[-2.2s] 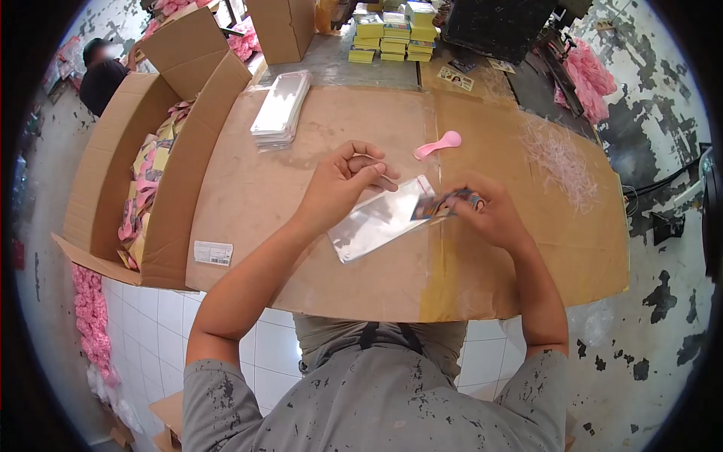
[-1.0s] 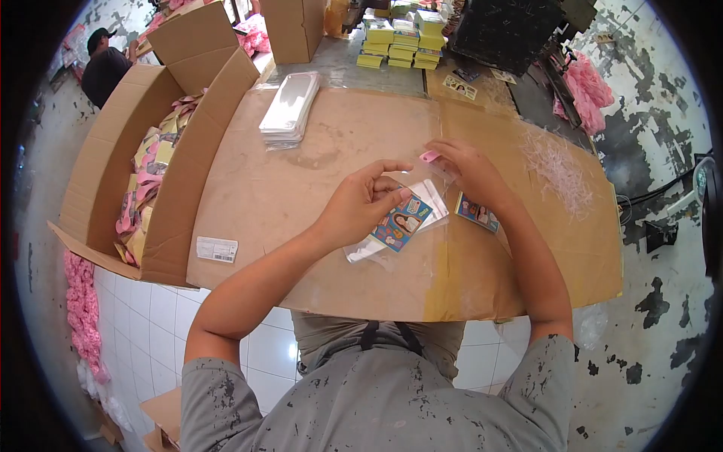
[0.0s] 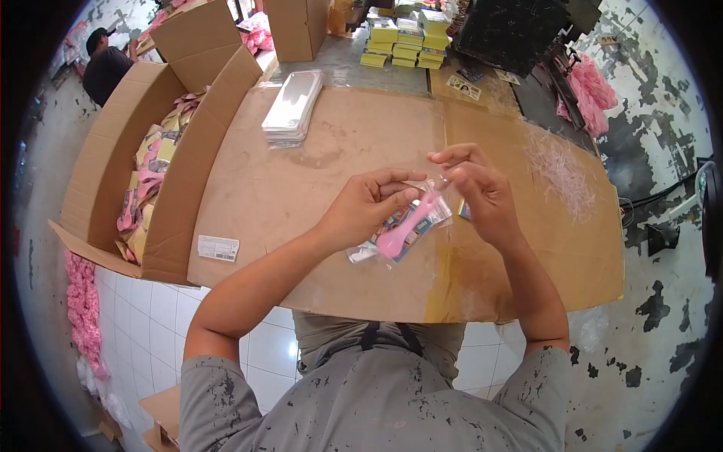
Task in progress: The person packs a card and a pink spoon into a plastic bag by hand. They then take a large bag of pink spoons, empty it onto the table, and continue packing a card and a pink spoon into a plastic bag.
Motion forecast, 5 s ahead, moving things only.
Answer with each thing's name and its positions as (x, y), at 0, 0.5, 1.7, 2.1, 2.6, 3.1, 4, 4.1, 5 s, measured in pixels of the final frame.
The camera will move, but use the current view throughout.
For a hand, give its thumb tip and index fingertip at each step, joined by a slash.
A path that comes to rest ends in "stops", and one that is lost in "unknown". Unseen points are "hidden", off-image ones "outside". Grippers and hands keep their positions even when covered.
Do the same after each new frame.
clear plastic packaging bag: (407, 223) (409, 214) (416, 231) (427, 225) (433, 222) (432, 226) (427, 224) (428, 222) hidden
blue picture card with yellow back: (404, 227) (407, 220) (416, 240) (427, 231) (432, 228) (432, 232) (427, 230) (426, 228) hidden
left hand: (415, 193)/(424, 180) (409, 203)/(425, 165) (414, 201)/(422, 171) (417, 192)/(422, 172) (417, 197)/(420, 185) (407, 200)/(420, 191) (411, 200)/(417, 189) (411, 202)/(416, 186) (164, 201)/(175, 182)
right hand: (452, 176)/(446, 159) (453, 191)/(451, 181) (566, 158)/(560, 153) (484, 203)/(476, 176) (455, 200)/(447, 189) (458, 199)/(449, 197) (445, 220)/(436, 192) (442, 226)/(431, 198) (494, 274)/(503, 248)

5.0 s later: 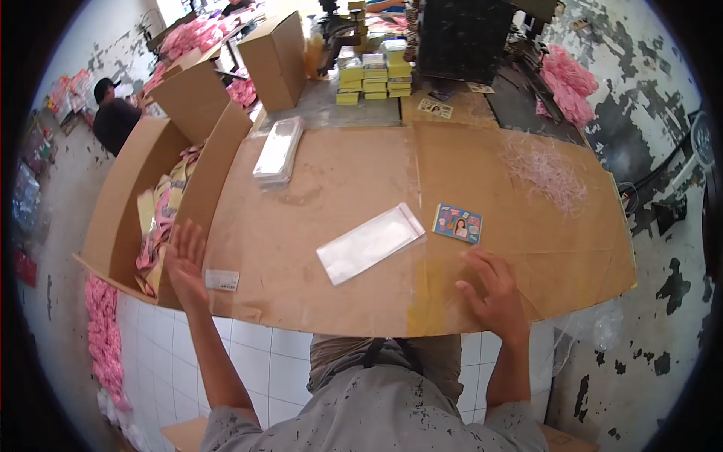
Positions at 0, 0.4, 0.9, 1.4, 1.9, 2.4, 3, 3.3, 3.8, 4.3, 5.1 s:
large bag of pink spoons: (569, 71) (569, 71) (569, 71) (566, 68) (563, 75) (610, 69) (388, 89) (304, 135) (325, 151) (308, 158) (310, 162)
left hand: (174, 240)/(182, 224) (244, 262)/(239, 245) (247, 260)/(244, 244) (246, 260)/(245, 244) (247, 259)/(245, 242) (246, 259)/(242, 245) (254, 235)/(236, 205) (315, 173)/(302, 129) (328, 164)/(327, 131) (347, 180)/(331, 154) (341, 189)/(344, 173)
right hand: (465, 283)/(470, 256) (489, 292)/(497, 269) (578, 129)/(583, 117) (559, 76)/(557, 70) (577, 75)/(574, 63) (624, 58)/(622, 45) (456, 37)/(439, 31) (365, 139)/(358, 117) (391, 157)/(367, 125) (365, 150)/(353, 134) (380, 185)/(365, 168)

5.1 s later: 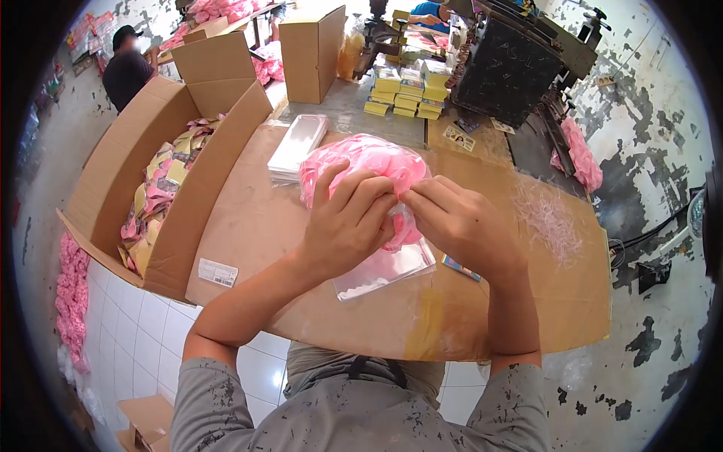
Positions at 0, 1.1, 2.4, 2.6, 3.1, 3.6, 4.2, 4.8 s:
large bag of pink spoons: (367, 183) (369, 188) (361, 186) (364, 187) (380, 182) (384, 188) (378, 189) (274, 174)
left hand: (380, 212)/(390, 198) (390, 229)/(394, 214) (382, 219)/(382, 201) (384, 219)/(381, 198) (372, 212)/(371, 197) (365, 204)/(378, 184) (439, 112)/(415, 112) outside
right hand: (423, 218)/(415, 200) (417, 234)/(425, 226) (422, 207)/(419, 188) (418, 206)/(413, 187) (464, 169)/(459, 163) (464, 170)/(464, 156) (473, 162)/(474, 157) (472, 46)/(478, 45)

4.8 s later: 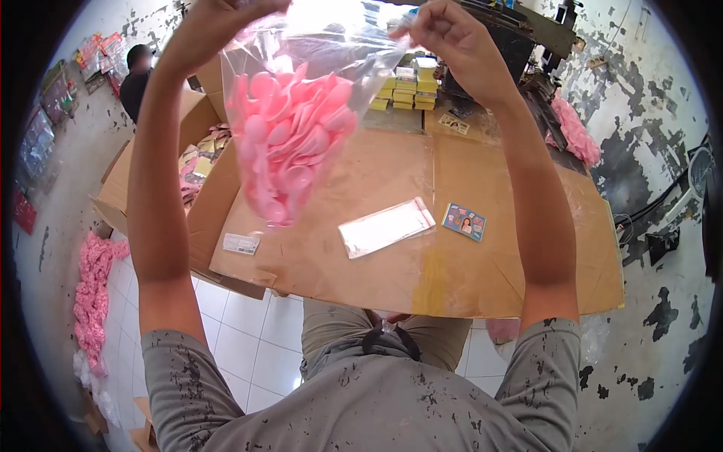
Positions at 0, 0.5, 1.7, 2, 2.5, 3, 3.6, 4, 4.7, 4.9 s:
large bag of pink spoons: (294, 127) (326, 218) (354, 209) (356, 208) (361, 204) (348, 177) (343, 182) stops
thick stack of clear plastic bags: hidden hidden (326, 126) (339, 117) stops
pair of pink spoons: hidden hidden hidden hidden hidden hidden (451, 187) (472, 160) (450, 130) (450, 130)
pair of pink spoons: hidden hidden hidden hidden hidden hidden hidden hidden (455, 185) (467, 167)
left hand: (274, 1)/(273, 13) (391, 192)/(388, 184) (310, 152)/(316, 118) (324, 141)/(322, 111) (261, 199)/(263, 214) (250, 131)/(261, 135) (262, 153)/(266, 155) stops
right hand: (412, 30)/(417, 29) (431, 178)/(426, 172) (440, 203)/(430, 189) (440, 202)/(432, 188) (453, 198)/(449, 195) (452, 198)/(446, 195) (457, 198)/(450, 181) (481, 169)/(480, 160) (445, 186)/(451, 180) (457, 164)/(459, 160)

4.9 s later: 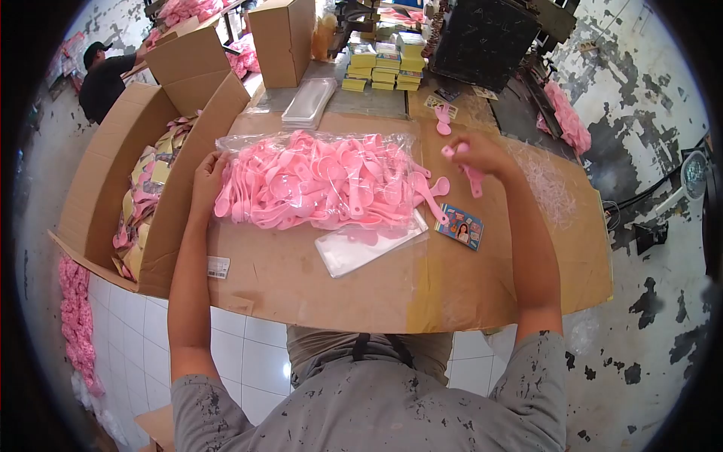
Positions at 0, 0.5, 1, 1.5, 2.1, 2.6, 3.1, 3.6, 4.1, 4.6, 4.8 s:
pair of pink spoons: (465, 165) (461, 117) hidden hidden hidden hidden hidden hidden hidden hidden hidden
small bunch of pink spoons: (432, 194) (433, 195) (459, 127) (461, 119) hidden hidden hidden hidden hidden hidden hidden
small bunch of pink spoons: hidden hidden hidden (425, 189) (469, 131) (449, 116) hidden hidden hidden hidden hidden
small bunch of pink spoons: hidden hidden hidden hidden hidden (412, 188) (449, 122) hidden hidden hidden hidden
small bunch of pink spoons: hidden hidden hidden hidden hidden hidden hidden (405, 162) (452, 134) (448, 118) hidden
small bunch of pink spoons: hidden hidden hidden hidden hidden hidden hidden hidden hidden (422, 180) (441, 155)
right hand: (451, 158)/(451, 152) (429, 198)/(439, 181) (468, 134)/(470, 129) (430, 200)/(425, 187) (480, 139)/(475, 126) (422, 191)/(415, 175) (463, 135)/(460, 122) (411, 173)/(407, 164) (476, 122)/(474, 119) (416, 177)/(422, 180) (444, 149)/(449, 154)

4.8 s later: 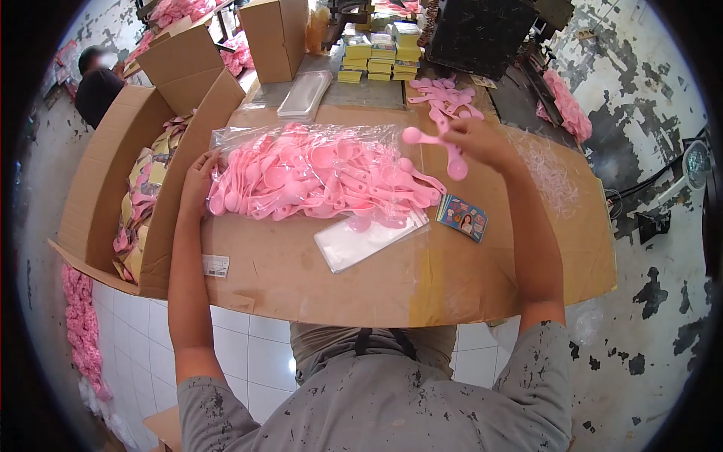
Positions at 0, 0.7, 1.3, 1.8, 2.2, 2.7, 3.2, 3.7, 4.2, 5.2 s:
right hand: (443, 139)/(448, 143) (426, 187)/(423, 180) (413, 170)/(419, 158) (430, 195)/(425, 182) (434, 194)/(430, 180) (433, 185)/(428, 168) (406, 154)/(408, 147) (443, 145)/(444, 142) (422, 177)/(425, 168) (423, 143)/(426, 131)

